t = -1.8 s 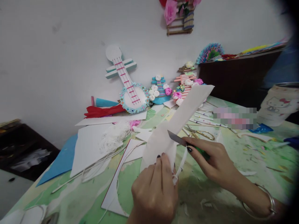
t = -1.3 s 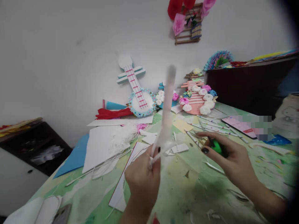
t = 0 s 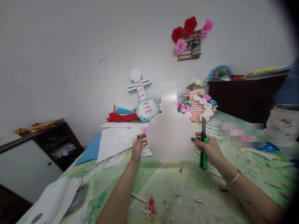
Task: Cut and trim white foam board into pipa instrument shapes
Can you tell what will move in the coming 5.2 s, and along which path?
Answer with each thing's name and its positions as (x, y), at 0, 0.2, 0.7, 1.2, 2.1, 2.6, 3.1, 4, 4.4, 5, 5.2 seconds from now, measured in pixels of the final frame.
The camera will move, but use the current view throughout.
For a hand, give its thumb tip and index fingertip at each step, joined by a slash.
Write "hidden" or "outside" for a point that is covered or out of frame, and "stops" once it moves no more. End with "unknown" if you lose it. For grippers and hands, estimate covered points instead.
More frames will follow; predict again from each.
white pipa-shaped foam board: (171, 132) (172, 131) (169, 135) (169, 135) (173, 131) (172, 131) (169, 132) (169, 134) (169, 135) (169, 148) (162, 156)
green utility knife: (204, 145) (204, 145) (203, 145) (202, 144) (205, 144) (206, 144) (203, 145) (203, 145) (203, 145) (200, 148) (191, 159)
left hand: (140, 135)/(146, 134) (148, 138)/(152, 138) (147, 138)/(146, 136) (144, 139)/(144, 139) (159, 152)/(158, 149) (152, 147)/(153, 143) (151, 139)/(152, 140) (151, 139)/(152, 141) (151, 139)/(152, 140) (151, 139)/(150, 140) (145, 134)/(146, 133)
right hand: (192, 138)/(196, 135) (192, 138)/(196, 134) (191, 140)/(193, 135) (191, 141)/(193, 136) (198, 133)/(195, 134) (197, 134)/(195, 135) (192, 139)/(193, 136) (192, 139)/(193, 136) (191, 139)/(193, 136) (189, 146)/(189, 145) (179, 159)/(179, 157)

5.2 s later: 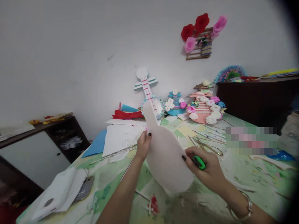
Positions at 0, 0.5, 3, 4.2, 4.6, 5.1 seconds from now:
white pipa-shaped foam board: (167, 156) (143, 162) hidden (154, 192) (154, 192) (155, 197)
green utility knife: (197, 161) (158, 182) (173, 176) (170, 175) (173, 173) (171, 180)
left hand: (151, 133)/(151, 132) (125, 128)/(133, 140) unknown
right hand: (185, 161)/(184, 158) (149, 199)/(144, 169) (170, 178)/(160, 164) (165, 179)/(157, 166) (171, 175)/(160, 162) (166, 183)/(162, 173)

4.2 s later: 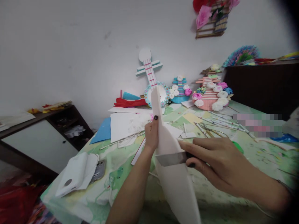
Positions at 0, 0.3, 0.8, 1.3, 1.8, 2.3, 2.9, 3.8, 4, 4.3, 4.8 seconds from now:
white pipa-shaped foam board: (173, 171) (172, 171) (173, 175) (169, 170) (178, 173) (177, 163) (179, 172) (170, 126) (170, 114) (190, 111) (180, 118)
green utility knife: (194, 156) (198, 154) (196, 160) (200, 154) (199, 154) (206, 164) (205, 156) (212, 125) (220, 114) (223, 113) (203, 117)
left hand: (156, 116)/(157, 132) (155, 115)/(158, 131) (156, 115)/(159, 130) (155, 116)/(159, 132) (162, 120)/(160, 134) (160, 118)/(157, 134) (163, 121)/(161, 135) (149, 117)/(151, 125) (160, 118)/(162, 117) (170, 122)/(168, 121) (182, 131)/(182, 135)
right hand: (190, 159)/(179, 148) (195, 156)/(181, 145) (191, 163)/(184, 154) (196, 158)/(185, 147) (195, 156)/(190, 152) (202, 169)/(199, 162) (200, 158)/(194, 156) (195, 126)/(196, 125) (206, 108)/(203, 108) (208, 109)/(209, 104) (195, 111)/(198, 104)

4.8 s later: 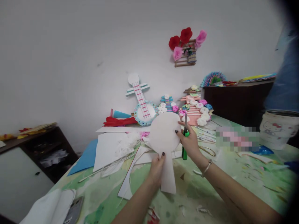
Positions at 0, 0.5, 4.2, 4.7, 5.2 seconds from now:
white pipa-shaped foam board: (165, 138) (159, 133) (146, 136) (147, 135) (148, 134)
green utility knife: (185, 137) (190, 147) (169, 167) stops
left hand: (168, 153)/(169, 156) (167, 154)/(163, 150) (148, 145)/(155, 152) (149, 145)/(156, 151) (150, 146)/(157, 153)
right hand: (178, 131)/(180, 124) (181, 135)/(180, 133) (161, 172)/(168, 169) (161, 170)/(169, 168) (162, 169)/(169, 167)

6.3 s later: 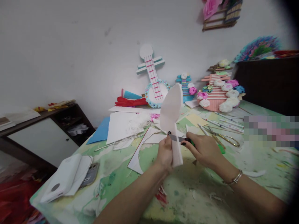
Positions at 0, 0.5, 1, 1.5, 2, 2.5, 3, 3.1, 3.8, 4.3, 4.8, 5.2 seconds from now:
white pipa-shaped foam board: (171, 115) (176, 116) (178, 117) (178, 119) (178, 119) (171, 115) (167, 114) (167, 114) (192, 112) (194, 112) (188, 109) (164, 108)
green utility knife: (190, 141) (192, 137) (194, 136) (194, 135) (195, 135) (192, 139) (216, 136) (227, 131) (202, 132) (198, 134) (196, 134) (195, 137)
thin white foam strip: hidden hidden hidden hidden hidden (179, 146) (181, 150) (181, 151) (184, 156) (183, 154) (180, 161) (180, 161)
left hand: (173, 131)/(176, 141) (176, 132)/(180, 144) (178, 134)/(183, 145) (178, 135)/(184, 144) (177, 135)/(184, 145) (172, 130)/(175, 139) (169, 129)/(172, 138) (167, 129)/(171, 136) (181, 134)/(180, 146) (180, 134)/(180, 145) (177, 132)/(177, 142) (175, 131)/(171, 127)
right hand: (182, 141)/(188, 143) (185, 136)/(190, 139) (187, 134)/(192, 137) (187, 133)/(192, 137) (187, 133)/(193, 137) (184, 139)/(190, 142) (228, 129)/(207, 141) (248, 118)/(220, 132) (198, 131)/(200, 143) (195, 133)/(202, 143) (192, 135)/(197, 142) (184, 141)/(185, 142)

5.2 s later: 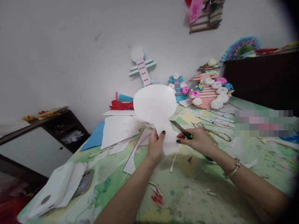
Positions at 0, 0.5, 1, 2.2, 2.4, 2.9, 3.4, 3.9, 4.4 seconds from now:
white pipa-shaped foam board: (156, 109) (157, 97) (160, 95) (141, 107) (144, 110) (170, 120) (169, 114) (173, 116) (172, 115)
green utility knife: (188, 134) (181, 141) (181, 142) (183, 138) (204, 123) (231, 114) (230, 118) (187, 141) (187, 140)
left hand: (167, 131)/(164, 127) (164, 130)/(162, 128) (165, 131)/(164, 129) (155, 125)/(157, 125) (144, 123)/(144, 122) (158, 132)/(157, 125) (165, 132)/(166, 125) (172, 139)/(172, 130) (173, 140)/(175, 126)
right hand: (177, 140)/(179, 140) (175, 145)/(175, 144) (176, 145)/(174, 144) (179, 141)/(178, 141) (195, 123)/(192, 122) (220, 110)/(214, 109) (214, 116)/(216, 102) (178, 141)/(173, 129) (177, 140)/(176, 131)

